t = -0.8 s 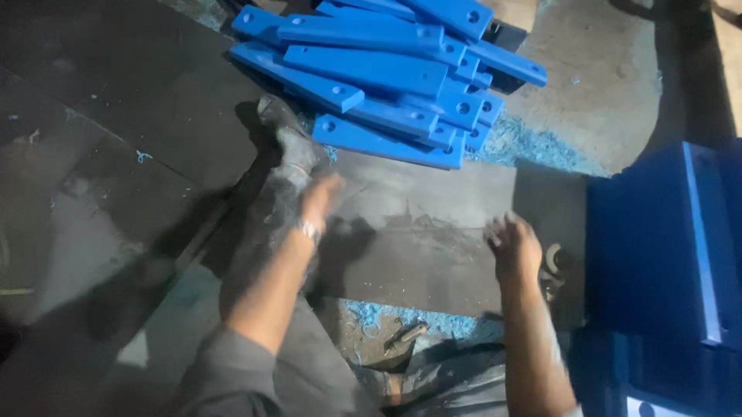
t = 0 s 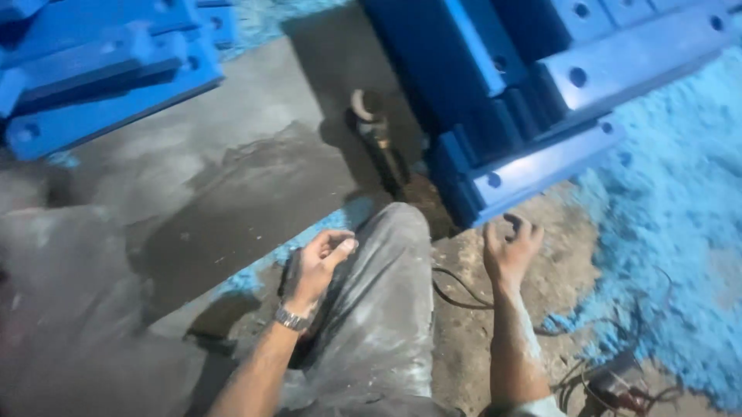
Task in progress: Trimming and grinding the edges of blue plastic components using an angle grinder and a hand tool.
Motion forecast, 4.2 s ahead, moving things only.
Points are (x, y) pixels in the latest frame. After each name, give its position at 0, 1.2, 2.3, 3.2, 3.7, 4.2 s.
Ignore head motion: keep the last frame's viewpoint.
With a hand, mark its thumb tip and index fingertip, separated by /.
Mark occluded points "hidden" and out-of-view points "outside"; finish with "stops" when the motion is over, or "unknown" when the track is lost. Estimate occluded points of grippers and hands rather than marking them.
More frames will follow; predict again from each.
long blue plastic bar with holes: (547, 169) (476, 221) (316, 210) (290, 209) (283, 210) (276, 204)
left hand: (349, 246)/(351, 239) (412, 258)/(411, 246) (212, 248)/(210, 236) (204, 243)/(185, 248) (264, 231)/(241, 208) (256, 222)/(249, 206)
right hand: (493, 223)/(509, 215) (418, 283)/(437, 262) (387, 162)/(401, 157) (398, 172)/(428, 157) (401, 158)/(407, 151) (403, 182)/(399, 168)

